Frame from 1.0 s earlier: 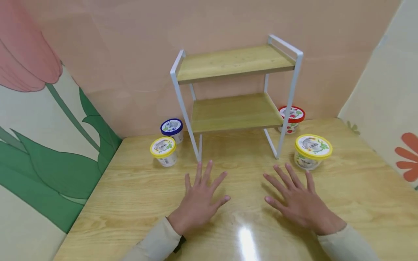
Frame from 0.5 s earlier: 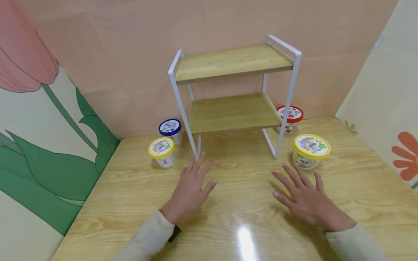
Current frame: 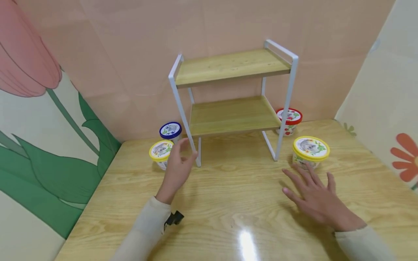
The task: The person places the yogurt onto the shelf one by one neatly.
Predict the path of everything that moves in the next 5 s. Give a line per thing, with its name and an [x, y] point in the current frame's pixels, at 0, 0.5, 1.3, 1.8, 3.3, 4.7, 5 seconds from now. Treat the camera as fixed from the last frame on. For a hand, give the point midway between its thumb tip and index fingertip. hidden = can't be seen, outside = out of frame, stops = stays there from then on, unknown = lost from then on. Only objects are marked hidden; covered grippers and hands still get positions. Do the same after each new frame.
yogurt tub with yellow lid: [309, 153] [309, 153] [309, 153] [309, 154] [302, 158] [292, 161] [290, 162]
right hand: [292, 179] [306, 181] [328, 161] [324, 150] [313, 150] [302, 155] [300, 156]

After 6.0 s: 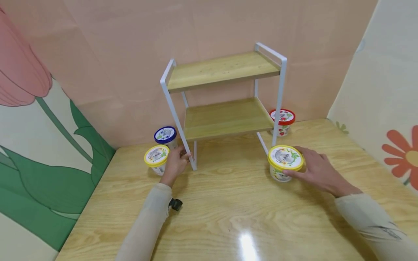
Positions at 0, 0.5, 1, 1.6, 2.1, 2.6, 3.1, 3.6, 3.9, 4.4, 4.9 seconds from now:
yogurt tub with yellow lid: [284, 163] [283, 164] [277, 168] [276, 168] [271, 169] [267, 169] [270, 164] [274, 158] [276, 155] [280, 148] [283, 142]
left hand: [199, 153] [199, 153] [199, 154] [200, 154] [200, 156] [200, 156] [200, 156] [199, 156] [200, 156] [197, 145] [197, 146]
right hand: [297, 160] [295, 160] [288, 164] [288, 165] [283, 165] [280, 166] [282, 161] [286, 155] [288, 151] [291, 145] [295, 138]

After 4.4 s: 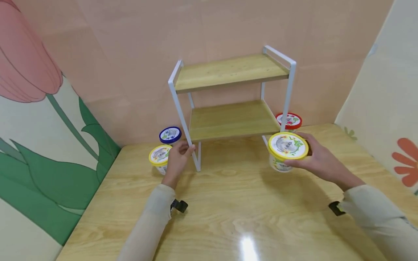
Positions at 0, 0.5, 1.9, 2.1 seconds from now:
yogurt tub with yellow lid: [286, 152] [289, 146] [289, 121] [290, 116]
right hand: [297, 149] [302, 142] [301, 116] [303, 111]

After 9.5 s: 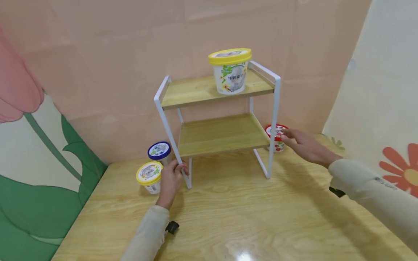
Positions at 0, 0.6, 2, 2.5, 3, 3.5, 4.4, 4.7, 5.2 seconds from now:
yogurt tub with red lid: [276, 138] [276, 138] [277, 137] [276, 136] [279, 138] [284, 144] [291, 151] stops
right hand: [289, 134] [299, 152] [287, 133] [286, 132] [287, 133] [292, 139] [304, 145] stops

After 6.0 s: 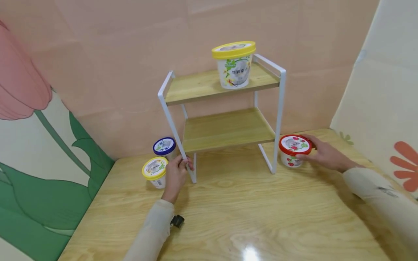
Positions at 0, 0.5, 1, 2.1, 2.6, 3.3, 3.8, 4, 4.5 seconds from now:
yogurt tub with red lid: [294, 151] [295, 153] [298, 156] [299, 164] [300, 164] [297, 165] stops
right hand: [307, 146] [309, 149] [312, 151] [314, 159] [314, 159] [310, 161] [306, 159] stops

